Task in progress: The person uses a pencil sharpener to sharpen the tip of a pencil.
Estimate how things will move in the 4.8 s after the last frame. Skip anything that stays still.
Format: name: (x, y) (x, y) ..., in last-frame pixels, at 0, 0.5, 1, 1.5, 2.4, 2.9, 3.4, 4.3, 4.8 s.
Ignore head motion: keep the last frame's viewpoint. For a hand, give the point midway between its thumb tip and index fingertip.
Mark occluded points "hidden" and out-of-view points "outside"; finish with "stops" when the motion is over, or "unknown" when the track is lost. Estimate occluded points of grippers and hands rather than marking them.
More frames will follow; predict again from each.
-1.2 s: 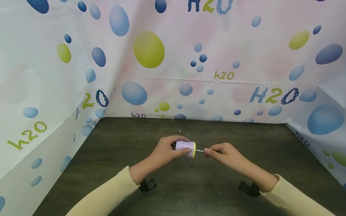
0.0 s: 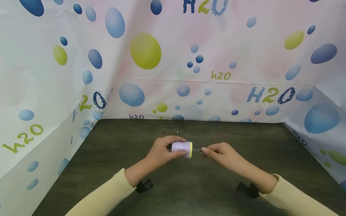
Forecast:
right hand: (202, 156) (204, 152) (202, 157) (200, 151) (205, 159) (202, 149) (200, 155) (203, 148) (204, 160)

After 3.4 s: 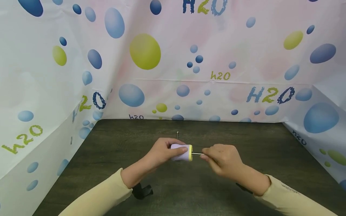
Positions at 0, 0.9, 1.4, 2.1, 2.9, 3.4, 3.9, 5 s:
left hand: (186, 149) (185, 148) (187, 155) (188, 151) (187, 150) (187, 149) (190, 156) (193, 157)
right hand: (200, 155) (203, 149) (203, 161) (206, 157) (201, 155) (204, 154) (205, 159) (207, 162)

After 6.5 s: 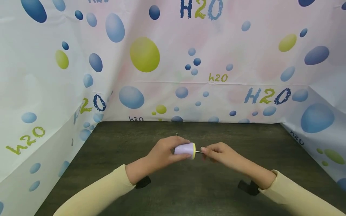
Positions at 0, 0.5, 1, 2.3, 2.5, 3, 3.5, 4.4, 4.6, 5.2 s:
lilac pencil sharpener with yellow lid: (185, 150) (184, 148) (182, 150) (188, 155) (187, 153) (183, 151) (183, 151) (180, 152) (180, 150) (168, 142)
left hand: (190, 151) (187, 143) (188, 151) (192, 156) (191, 156) (187, 148) (188, 153) (184, 148) (185, 148) (173, 142)
right hand: (202, 158) (205, 149) (202, 156) (206, 160) (201, 158) (202, 152) unknown

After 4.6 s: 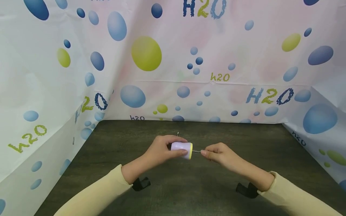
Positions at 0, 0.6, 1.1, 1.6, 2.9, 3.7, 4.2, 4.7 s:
lilac pencil sharpener with yellow lid: (182, 149) (169, 141) (167, 142) (162, 143) (155, 151) stops
black pencil with white eraser: (205, 153) (212, 152) (216, 150) (219, 144) (206, 139) (204, 143) (202, 143) (200, 145)
left hand: (186, 148) (175, 141) (170, 140) (166, 142) (158, 149) stops
right hand: (205, 158) (217, 157) (220, 156) (220, 149) (206, 144) (203, 147) (202, 148) (200, 148)

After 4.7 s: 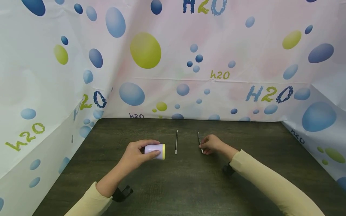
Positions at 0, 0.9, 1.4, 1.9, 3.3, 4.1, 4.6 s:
right hand: (200, 146) (200, 147) (201, 147) (201, 153) (177, 146) stops

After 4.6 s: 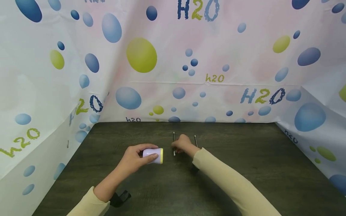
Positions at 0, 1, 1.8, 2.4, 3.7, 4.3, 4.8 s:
lilac pencil sharpener with yellow lid: (153, 155) (153, 149) (157, 143) (162, 142) (173, 150) (177, 152) (179, 159)
black pencil with white eraser: (174, 144) (176, 142) (182, 147) (188, 155) (196, 153) (201, 153) (200, 151)
left hand: (157, 152) (156, 146) (160, 140) (164, 139) (176, 147) (180, 148) (183, 157)
right hand: (173, 146) (176, 143) (181, 148) (187, 155) (197, 155) (195, 152) unknown

